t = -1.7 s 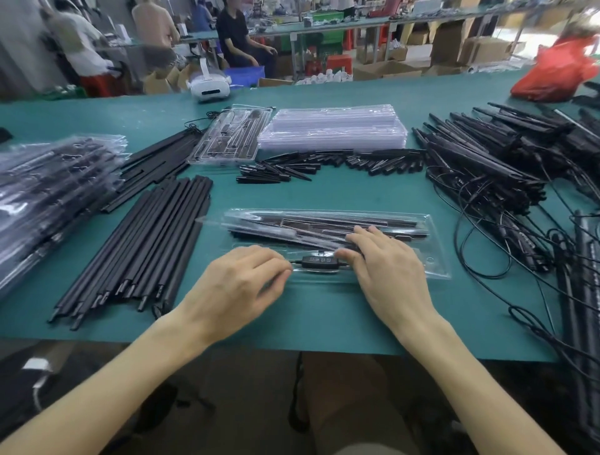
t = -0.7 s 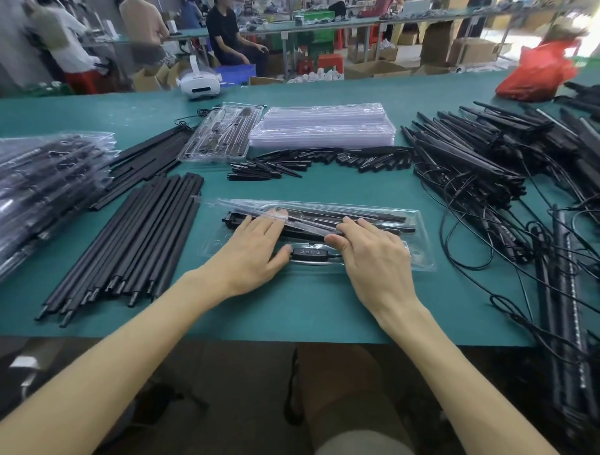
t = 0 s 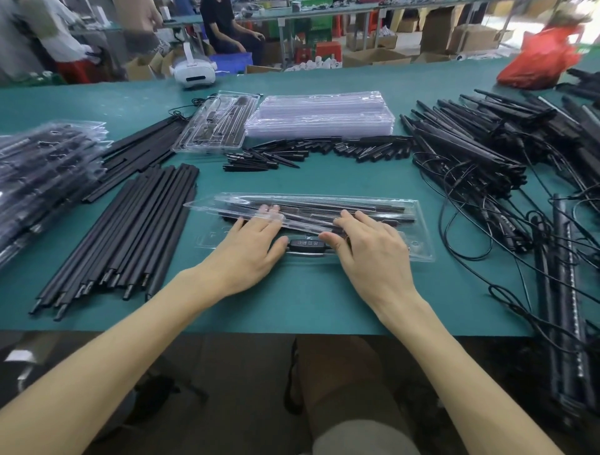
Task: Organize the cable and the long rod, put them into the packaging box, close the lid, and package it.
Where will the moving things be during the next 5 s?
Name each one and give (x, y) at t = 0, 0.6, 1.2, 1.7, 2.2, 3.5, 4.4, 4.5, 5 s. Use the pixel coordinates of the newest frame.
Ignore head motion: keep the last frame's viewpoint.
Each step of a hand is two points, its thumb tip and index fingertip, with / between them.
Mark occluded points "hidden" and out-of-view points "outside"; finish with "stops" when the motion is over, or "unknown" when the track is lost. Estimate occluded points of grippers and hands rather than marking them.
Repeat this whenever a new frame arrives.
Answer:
clear plastic package with black rods: (313, 226) (311, 226) (319, 226) (314, 225) (309, 219) stops
black cable with switch and plug: (291, 246) (285, 245) (227, 268) hidden hidden hidden hidden hidden hidden
left hand: (283, 236)/(282, 214) (276, 242)/(271, 213) (274, 205)/(276, 218) (315, 220)/(313, 193) (309, 210)/(310, 186) stops
right hand: (327, 233)/(341, 230) (325, 238)/(337, 224) (322, 246)/(338, 224) (330, 250)/(336, 225) (413, 232)/(417, 241) (408, 240)/(399, 244) (407, 236)/(401, 241) stops

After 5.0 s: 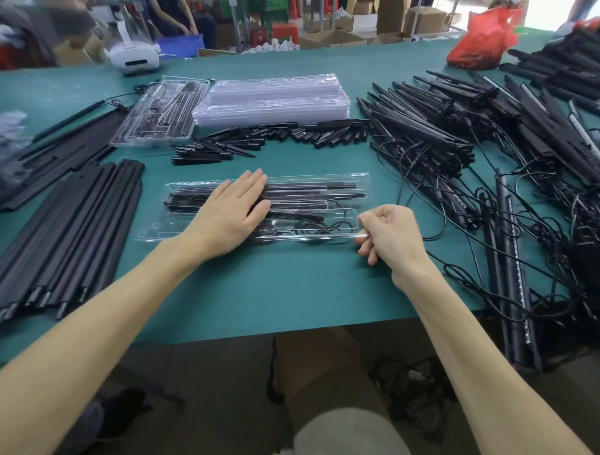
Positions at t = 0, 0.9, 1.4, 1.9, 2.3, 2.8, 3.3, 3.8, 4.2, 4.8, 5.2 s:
clear plastic package with black rods: (263, 207) (267, 207) (267, 201) (269, 204) (277, 199) (279, 200) (279, 200) (280, 200) (278, 197) (276, 207) (277, 207)
black cable with switch and plug: hidden (147, 288) (108, 296) (113, 294) (127, 283) (128, 277) (120, 273) (122, 273) (101, 272) (113, 300) (125, 285)
left hand: (265, 202)/(266, 176) (256, 221)/(254, 217) (255, 210)/(257, 210) (256, 208)/(257, 208) (263, 205)/(265, 202) (267, 205)/(266, 204) (266, 208)/(264, 210) (268, 211)/(263, 211) (259, 200)/(256, 204) (258, 206)/(254, 192) (263, 201)/(254, 194)
right hand: (367, 218)/(360, 225) (380, 205)/(370, 213) (320, 226)/(315, 207) (295, 206)/(292, 216) (298, 196)/(297, 207) (296, 198)/(296, 209) (294, 200)/(298, 215) (292, 200)/(297, 215) (300, 192)/(301, 203) (285, 194)/(288, 183) (287, 195)/(299, 185)

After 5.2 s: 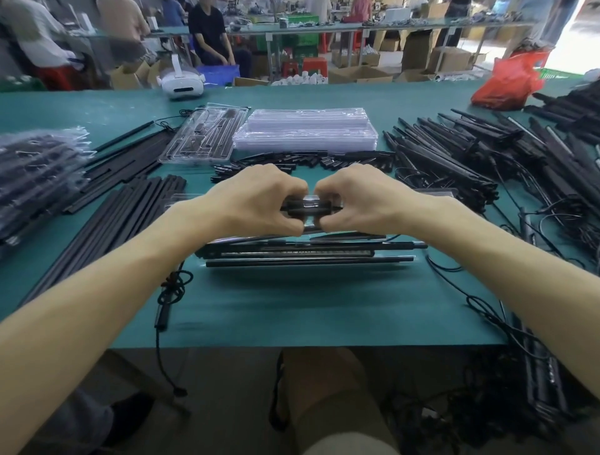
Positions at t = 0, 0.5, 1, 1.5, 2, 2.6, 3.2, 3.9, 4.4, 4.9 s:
clear plastic package with black rods: (310, 228) (310, 226) (314, 217) (334, 221) (332, 221) (332, 219) (329, 211) (333, 200) (313, 203) (315, 212)
black cable with switch and plug: (173, 287) (178, 282) (199, 288) (217, 286) (195, 253) (189, 247) (210, 206) (211, 183) (218, 199) (218, 200)
left hand: (300, 222)/(291, 215) (299, 220)/(289, 210) (282, 220)/(290, 206) (255, 249)/(264, 218) (224, 246)/(224, 239) (225, 238)/(226, 241) (206, 207)/(219, 214) (221, 177)/(231, 175) (227, 202)/(220, 192) (221, 206)/(207, 198)
right hand: (320, 218)/(331, 210) (319, 217)/(336, 209) (332, 218)/(332, 207) (344, 246)/(350, 228) (345, 245)/(351, 228) (339, 244)/(349, 230) (342, 236)/(350, 224) (360, 227)/(363, 207) (342, 227)/(356, 226) (369, 214)/(391, 204)

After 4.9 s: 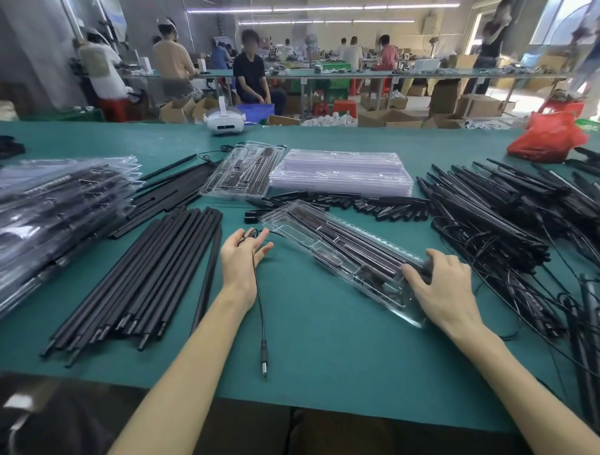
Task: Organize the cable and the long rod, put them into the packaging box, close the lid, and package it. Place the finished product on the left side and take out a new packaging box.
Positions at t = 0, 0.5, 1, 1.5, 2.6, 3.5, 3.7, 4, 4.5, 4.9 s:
clear plastic package with black rods: (347, 256) (340, 281) (339, 283) (337, 293) (260, 129) (243, 164) stops
black cable with switch and plug: (251, 236) (250, 235) (248, 236) (247, 236) (245, 181) (213, 154) stops
left hand: (254, 244)/(242, 234) (251, 246)/(241, 234) (249, 246)/(241, 231) (243, 242)/(242, 231) (269, 234)/(252, 224) (258, 248)/(261, 232) (258, 248)/(262, 233) (261, 249)/(267, 236) (307, 227)/(316, 221) (308, 226)/(317, 220)
right hand: (404, 266)/(428, 255) (364, 305)/(399, 300) (373, 308)/(378, 290) (380, 330)/(361, 304) (271, 154)/(274, 153) (242, 209)/(250, 199) (273, 196)/(278, 187) (341, 187)/(345, 175) (357, 181)/(352, 182) (351, 179)/(354, 179)

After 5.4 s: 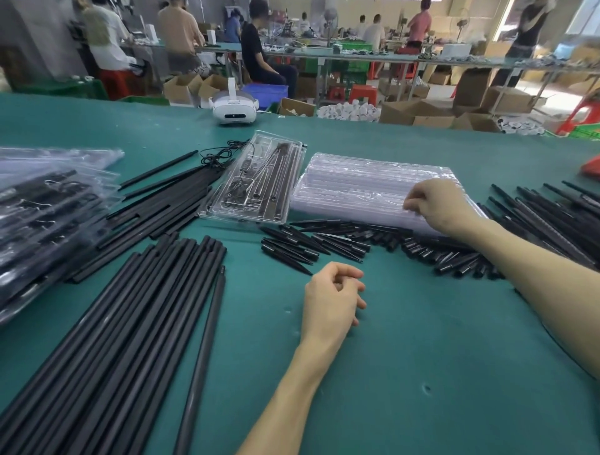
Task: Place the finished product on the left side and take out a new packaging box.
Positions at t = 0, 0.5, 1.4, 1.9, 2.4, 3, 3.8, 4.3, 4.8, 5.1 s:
empty clear plastic clamshell box: (384, 181) (385, 182) (383, 181) (382, 176) (395, 166) (399, 254) outside (416, 432) (419, 436) (419, 436)
left hand: (347, 285)/(362, 278) (344, 284)/(359, 278) (345, 285)/(358, 277) (342, 284)/(356, 277) (342, 285)/(357, 277) (321, 264)/(328, 257) (346, 312)/(350, 287) (487, 380)/(465, 327) (496, 380)/(473, 324) (501, 382)/(477, 326)
right hand: (408, 202)/(408, 206) (430, 205)/(417, 203) (434, 198)/(424, 197) (428, 183)/(424, 186) (436, 177)/(431, 181) (439, 280)/(414, 249) outside/(455, 454) outside outside outside

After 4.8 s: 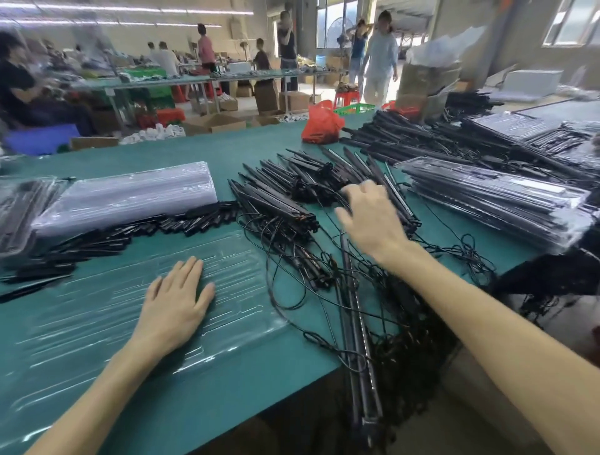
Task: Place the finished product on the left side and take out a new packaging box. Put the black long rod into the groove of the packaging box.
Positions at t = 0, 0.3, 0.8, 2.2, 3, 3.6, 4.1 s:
bundle of long black rods with cable: hidden (385, 197) (384, 191) (162, 296) (108, 305) (122, 319) (140, 324)
left hand: (209, 281)/(198, 256) (210, 280)/(198, 256) (210, 281)/(199, 256) (181, 292)/(190, 275) (198, 274)/(211, 262) (240, 298)/(241, 296) (266, 319)/(258, 319)
right hand: (335, 207)/(342, 195) (389, 228)/(409, 228) (376, 199)/(388, 205) (312, 302)/(313, 308) (254, 299)/(261, 304) (314, 262)/(306, 262) (344, 283)/(337, 299)

